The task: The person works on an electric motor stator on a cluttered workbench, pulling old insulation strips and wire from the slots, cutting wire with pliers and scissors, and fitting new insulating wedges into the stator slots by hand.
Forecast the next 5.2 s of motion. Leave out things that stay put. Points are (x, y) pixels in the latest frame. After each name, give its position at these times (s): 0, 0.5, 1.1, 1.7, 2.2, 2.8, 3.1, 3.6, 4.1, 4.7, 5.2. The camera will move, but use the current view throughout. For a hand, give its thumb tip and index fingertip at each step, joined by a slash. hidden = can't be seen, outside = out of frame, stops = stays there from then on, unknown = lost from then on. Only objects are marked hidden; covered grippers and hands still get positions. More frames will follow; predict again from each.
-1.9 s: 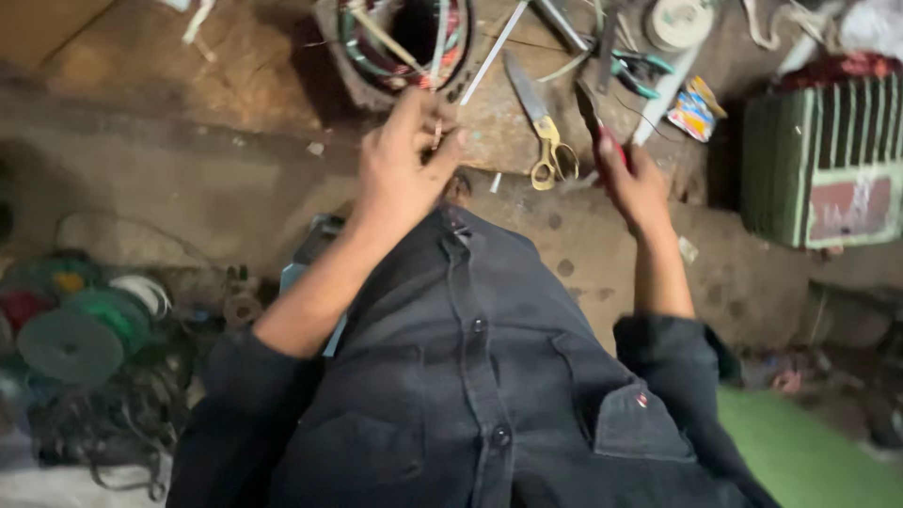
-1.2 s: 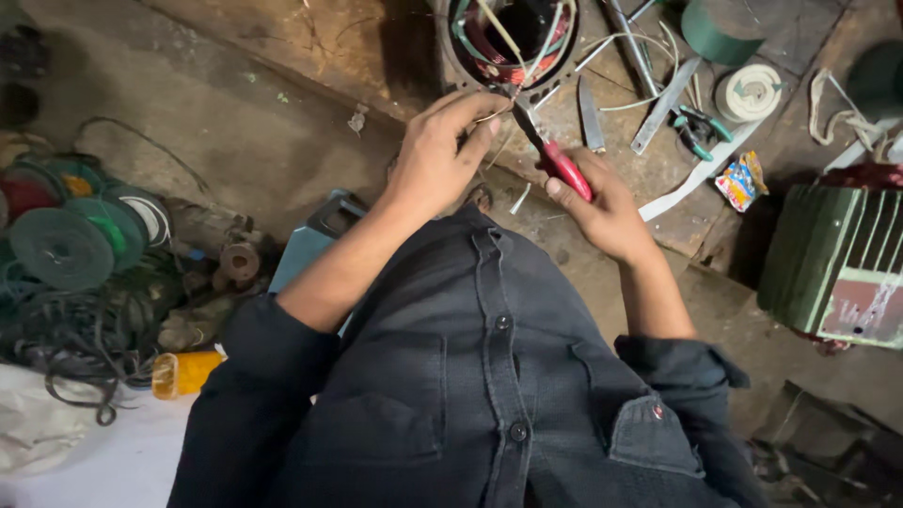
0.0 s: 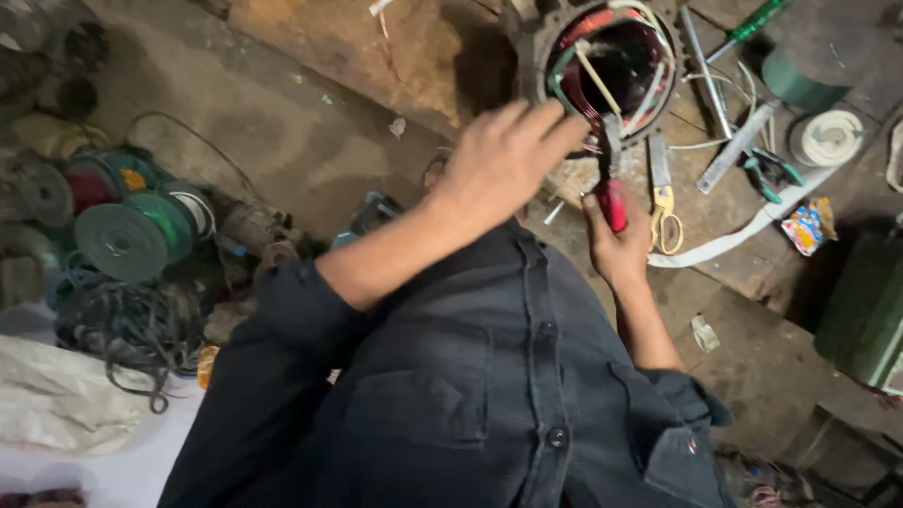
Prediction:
red-handled pliers: (611, 178) (586, 201) (648, 264) (731, 172) (733, 245) (647, 279) (585, 291) (553, 271) (548, 264) (549, 247) (549, 253)
teal-handled cutter with dark long-bladed tool: (768, 169) (768, 169) (768, 169) (732, 209) (703, 240) (566, 233) (447, 153) (460, 159) (514, 150) (524, 154) (537, 162)
left hand: (556, 151)/(580, 121) outside (462, 88)/(459, 84) (440, 202)/(441, 192) (579, 272)/(585, 253) (547, 254)/(542, 236) (439, 168)/(469, 170) (460, 180)/(451, 151) (497, 160)/(494, 132) (504, 165)/(497, 130) (518, 166)/(506, 135)
right hand: (586, 197)/(597, 198) (573, 225)/(584, 222) (628, 269)/(655, 260) (751, 174)/(763, 158) (723, 231)/(691, 221) (617, 287)/(617, 284) (560, 301)/(584, 308) (529, 283)/(535, 294) (521, 278)/(534, 295) (523, 259)/(539, 280) (511, 275)/(548, 254)

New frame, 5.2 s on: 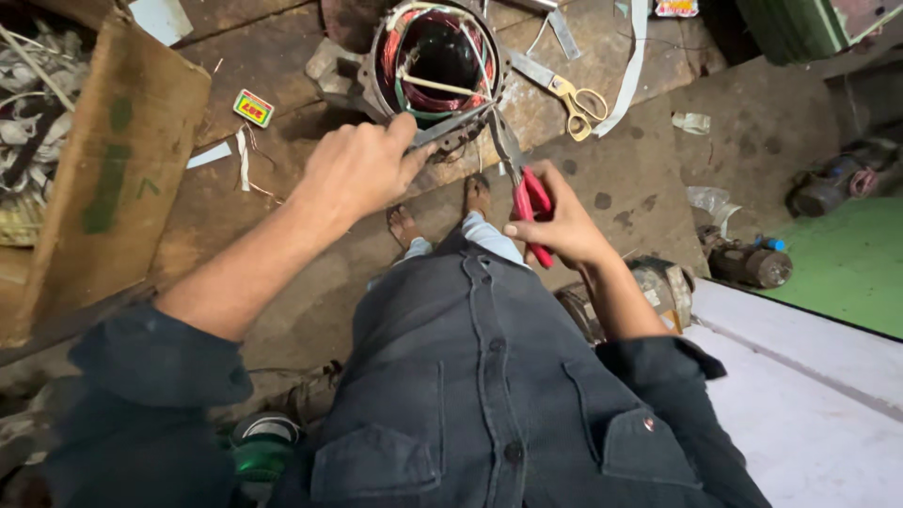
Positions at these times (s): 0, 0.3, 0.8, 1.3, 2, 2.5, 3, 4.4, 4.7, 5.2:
red-handled pliers: (521, 183) (522, 161) (531, 159) (541, 181) (540, 198) (530, 198) (526, 176) (609, 48) (616, 29) (616, 29)
teal-handled cutter with dark long-bladed tool: (440, 131) (440, 134) (444, 138) (445, 143) (451, 152) (442, 147) (442, 144) (294, 180) (309, 161) (309, 161)
left hand: (431, 149)/(398, 138) (428, 157)/(399, 143) (436, 159)/(406, 149) (436, 163)/(403, 153) (440, 168)/(412, 159) (429, 170)/(401, 156) (428, 167)/(399, 157) (309, 191)/(280, 188) (445, 190)/(425, 181) (527, 115)/(496, 82)
right hand: (512, 229)/(521, 186) (534, 197)/(546, 149) (538, 187)/(552, 149) (538, 206)/(567, 202) (541, 224)/(542, 220) (523, 202)/(529, 206) (517, 205)/(546, 199) (605, 67)/(611, 49) (585, 110)/(594, 103) (537, 87)/(513, 64)

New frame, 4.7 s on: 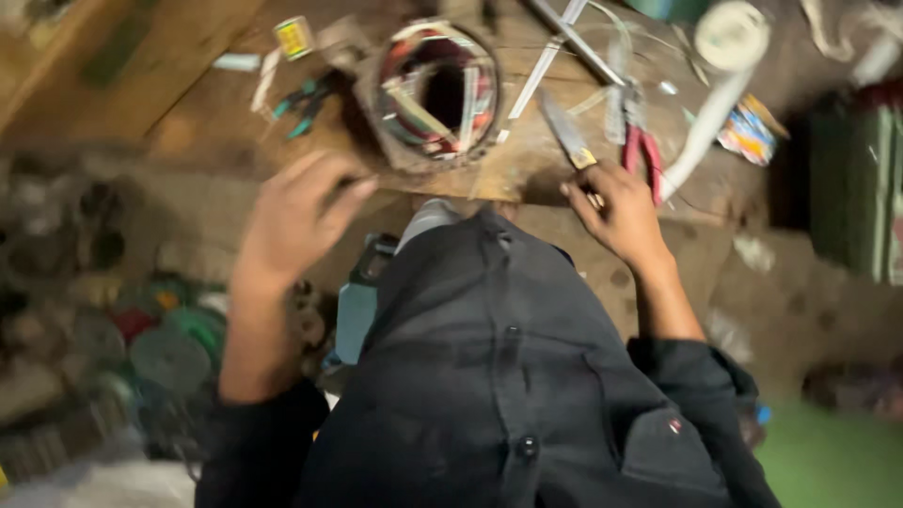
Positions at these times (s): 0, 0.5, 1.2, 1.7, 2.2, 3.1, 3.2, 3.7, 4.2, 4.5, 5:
left hand: (366, 191)/(354, 174) (467, 165)/(445, 122) (449, 131)/(442, 123) (448, 121)/(435, 120) (447, 120)/(442, 115) (445, 111)/(433, 112) (447, 109)/(435, 111) (431, 116)/(419, 110) (442, 119)/(435, 116) (430, 123)/(428, 114) (420, 133)/(412, 124)
right hand: (565, 187)/(577, 185) (489, 145)/(461, 115) (465, 117)/(473, 105) (466, 120)/(461, 100) (467, 112)/(473, 101) (458, 109)/(465, 96) (458, 109)/(465, 96) (460, 111)/(468, 98) (463, 118)/(465, 104) (463, 120)/(463, 102) (453, 118)/(455, 108)

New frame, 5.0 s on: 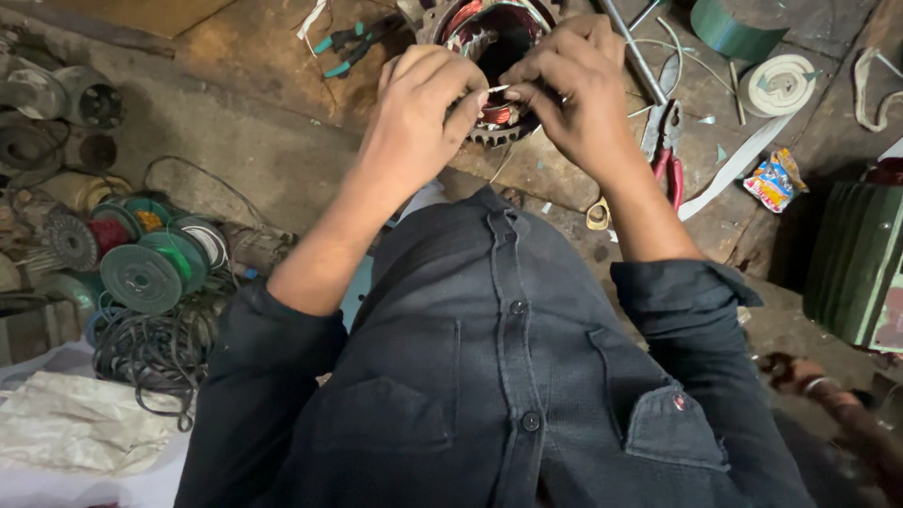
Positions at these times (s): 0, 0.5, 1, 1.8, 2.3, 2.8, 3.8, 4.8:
left hand: (481, 98)/(475, 88) (491, 101)/(485, 90) (483, 101)/(496, 85) (518, 100)/(508, 90) (464, 91)/(464, 76) (453, 108)/(473, 91) (452, 119)/(483, 98) (468, 107)/(483, 97)
right hand: (513, 94)/(519, 82) (518, 93)/(516, 84) (539, 94)/(547, 81) (548, 83)/(554, 64) (586, 84)/(587, 69) (529, 91)/(551, 62) (515, 105)/(533, 80) (527, 103)/(540, 64)

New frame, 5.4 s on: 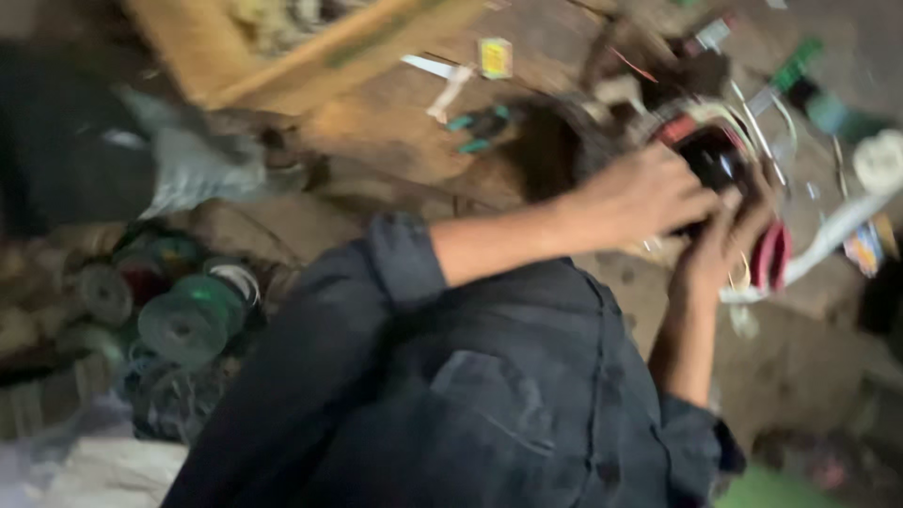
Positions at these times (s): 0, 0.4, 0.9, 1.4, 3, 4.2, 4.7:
electric motor stator with copper windings: (698, 167) (698, 167) (698, 167) (698, 164) (665, 144) stops
left hand: (687, 214)/(705, 201) (709, 204)/(711, 198) (699, 216)/(718, 199) (712, 122)/(712, 67) (583, 225)/(577, 178) (646, 173)/(631, 171) (631, 180)/(636, 175)
right hand: (733, 193)/(756, 164) (734, 190)/(765, 157) (744, 192)/(768, 154) (755, 199)/(806, 159) (759, 114)/(727, 96) (699, 296)/(716, 294) (725, 395)/(738, 406)

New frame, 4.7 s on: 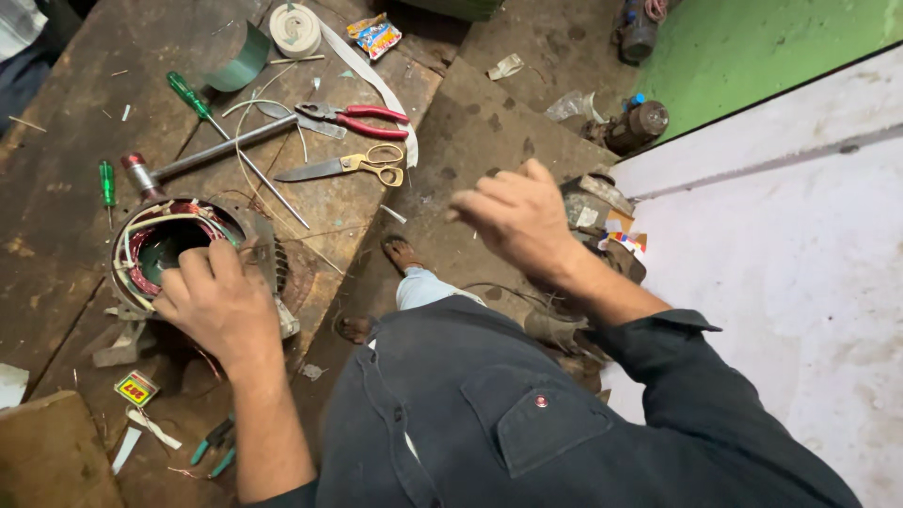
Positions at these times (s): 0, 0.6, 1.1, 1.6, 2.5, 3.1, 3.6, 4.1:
left hand: (245, 265)/(232, 268) (336, 256)/(338, 247) (367, 284)/(357, 274) (413, 311)/(428, 301) (362, 329)/(365, 320) (383, 334)/(369, 327) (305, 341)/(289, 329) (216, 281)/(191, 254)
right hand: (459, 214)/(467, 207) (434, 247)/(416, 210) (443, 252)/(436, 230) (447, 313)/(444, 301) (466, 193)/(454, 186) (403, 245)/(393, 279) (657, 155)/(626, 166) (283, 261)/(244, 240)

